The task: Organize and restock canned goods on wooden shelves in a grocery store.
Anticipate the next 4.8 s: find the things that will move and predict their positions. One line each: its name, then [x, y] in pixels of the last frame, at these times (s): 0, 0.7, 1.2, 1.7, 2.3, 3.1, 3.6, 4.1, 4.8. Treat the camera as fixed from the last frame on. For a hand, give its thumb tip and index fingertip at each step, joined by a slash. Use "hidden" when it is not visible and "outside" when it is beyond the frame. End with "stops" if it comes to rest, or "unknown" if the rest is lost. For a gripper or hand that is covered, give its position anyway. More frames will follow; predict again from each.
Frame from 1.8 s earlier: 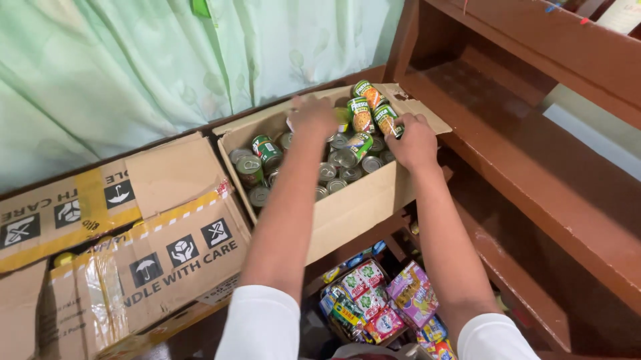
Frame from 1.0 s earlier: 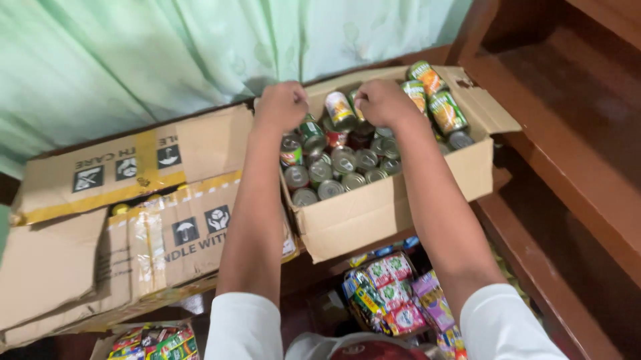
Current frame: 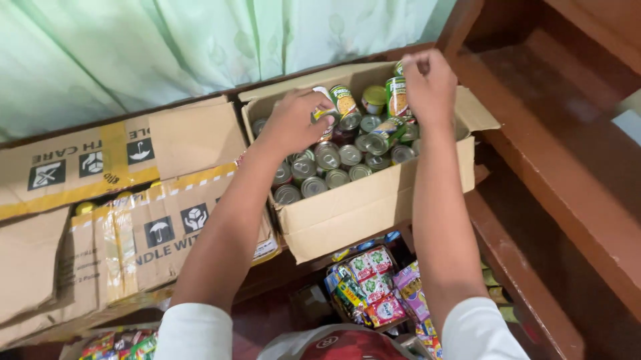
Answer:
green Fresca tuna can with blue band: [385, 135] [380, 146] [448, 144] [566, 322] outside outside outside outside outside
left hand: [326, 120]/[327, 107] [380, 127]/[372, 138] [438, 136]/[429, 130] [543, 292]/[547, 303] outside outside outside outside outside
right hand: [402, 65]/[406, 68] [390, 121]/[406, 125] [468, 138]/[469, 114] [590, 326]/[582, 306] outside outside outside outside outside

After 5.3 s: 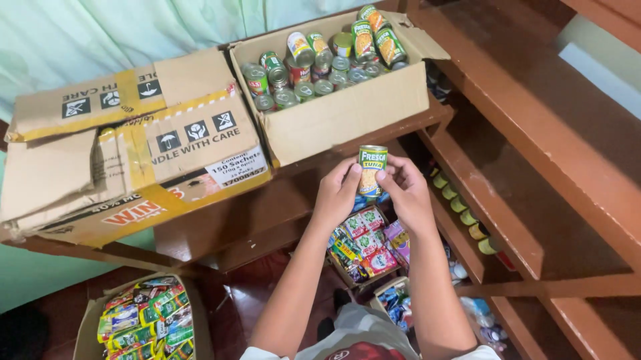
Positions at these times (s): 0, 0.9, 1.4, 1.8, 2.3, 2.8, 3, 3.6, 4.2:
green Fresca tuna can with blue band: [372, 171] [361, 58] [366, 55] [366, 55] [366, 55] [366, 55] [366, 55] [366, 55] hidden
green and orange Fresca tuna can: [373, 18] [373, 18] [373, 18] [390, 3] outside outside outside [530, 122] outside
left hand: [357, 164]/[362, 158] [360, 61]/[356, 55] [371, 42]/[358, 49] [381, 5]/[382, 9] outside/[389, 3] outside outside [523, 113]/[526, 119] outside
right hand: [378, 174]/[381, 158] [366, 60]/[370, 48] [385, 24]/[391, 27] [390, 9]/[400, 8] [399, 6]/[406, 4] outside [477, 1]/outside [542, 135]/[549, 127] outside

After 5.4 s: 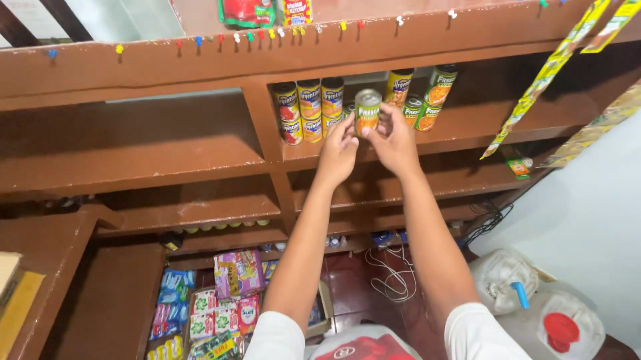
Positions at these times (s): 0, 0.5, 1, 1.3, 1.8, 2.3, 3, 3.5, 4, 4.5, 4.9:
green and orange Fresca tuna can: [368, 112] [363, 86] [362, 82] [364, 82] [364, 91] [364, 91] [364, 91] hidden hidden hidden hidden
left hand: [353, 142]/[352, 114] [350, 127]/[348, 101] [356, 127]/[348, 104] [359, 128]/[350, 105] [359, 186]/[357, 174] [324, 199]/[334, 181] [252, 289]/[273, 289] outside outside outside outside
right hand: [364, 130]/[375, 105] [359, 97]/[369, 79] [357, 94]/[369, 76] [357, 99]/[374, 73] [369, 181]/[357, 165] [355, 219]/[340, 199] [302, 240]/[293, 245] outside outside outside outside

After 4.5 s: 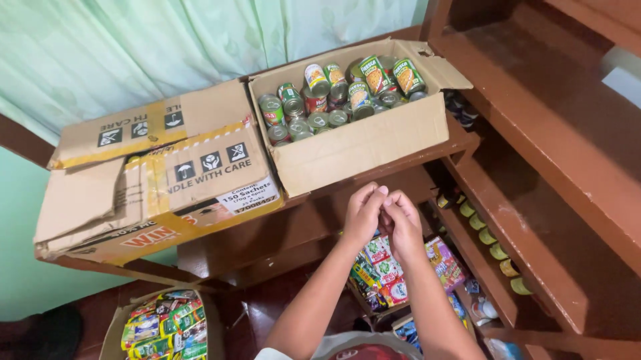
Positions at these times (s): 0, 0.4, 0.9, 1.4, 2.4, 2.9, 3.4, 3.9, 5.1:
green Fresca tuna can with brown band: [335, 78] [335, 78] [340, 67] [346, 56] [348, 50] [338, 29] [336, 28] [347, 25] [371, 11]
green Fresca tuna can with brown band: [376, 76] [376, 76] [376, 76] [376, 76] [383, 64] [375, 44] [351, 58] [358, 55] [370, 56]
left hand: [381, 188]/[380, 205] [332, 72]/[331, 86] [337, 42]/[339, 36] [339, 60]/[338, 47] [332, 33]/[341, 35] [346, 15]/[333, 8] [339, 12]/[323, 6] [351, 25]/[340, 6] [360, 33]/[363, 23]
right hand: [388, 200]/[388, 208] [403, 137]/[400, 144] [350, 46]/[356, 40] [344, 61]/[351, 52] [370, 65]/[385, 50] [358, 42]/[380, 29] [336, 64]/[360, 46] [341, 61]/[353, 46] [400, 19]/[365, 19]

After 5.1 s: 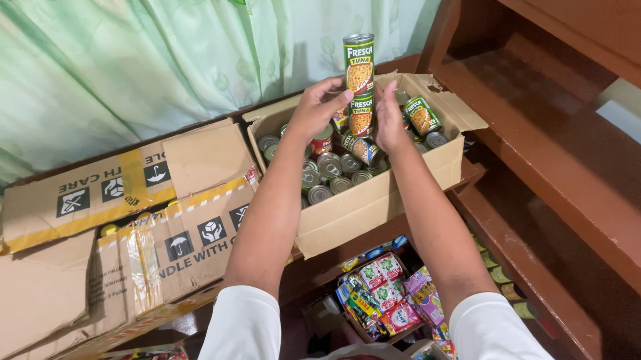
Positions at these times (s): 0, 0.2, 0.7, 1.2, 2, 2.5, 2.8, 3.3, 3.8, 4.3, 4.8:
green Fresca tuna can with brown band: [359, 64] [357, 66] [358, 66] [357, 64] [355, 72] [359, 76] [416, 103] [637, 326] outside outside outside
green Fresca tuna can with brown band: [361, 114] [360, 116] [360, 115] [359, 114] [352, 122] [353, 123] [394, 154] outside outside outside outside
left hand: [351, 95]/[353, 83] [350, 95]/[351, 81] [352, 96]/[352, 81] [348, 92]/[350, 80] [347, 99]/[346, 86] [351, 103]/[349, 90] [388, 132]/[389, 119] [600, 354]/[605, 328] outside outside outside
right hand: [395, 82]/[354, 78] [395, 83]/[355, 78] [394, 83]/[354, 79] [395, 82]/[353, 81] [365, 92]/[356, 94] [365, 99]/[361, 96] [410, 138]/[410, 126] outside outside outside outside

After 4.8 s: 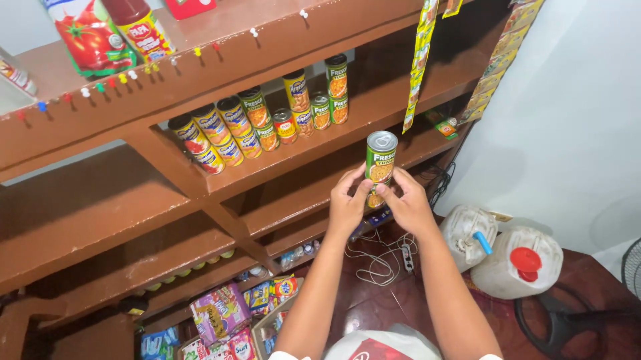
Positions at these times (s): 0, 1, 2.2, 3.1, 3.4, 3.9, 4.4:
green Fresca tuna can with brown band: [380, 158] [374, 66] stops
green Fresca tuna can with brown band: [376, 195] [385, 94] [378, 91] stops
left hand: [371, 182]/[369, 164] [388, 115]/[381, 103] [380, 110]/[375, 105] [375, 104]/[363, 108] [374, 104]/[361, 109] stops
right hand: [375, 187]/[376, 170] [383, 87]/[379, 81] [379, 103]/[381, 86] stops

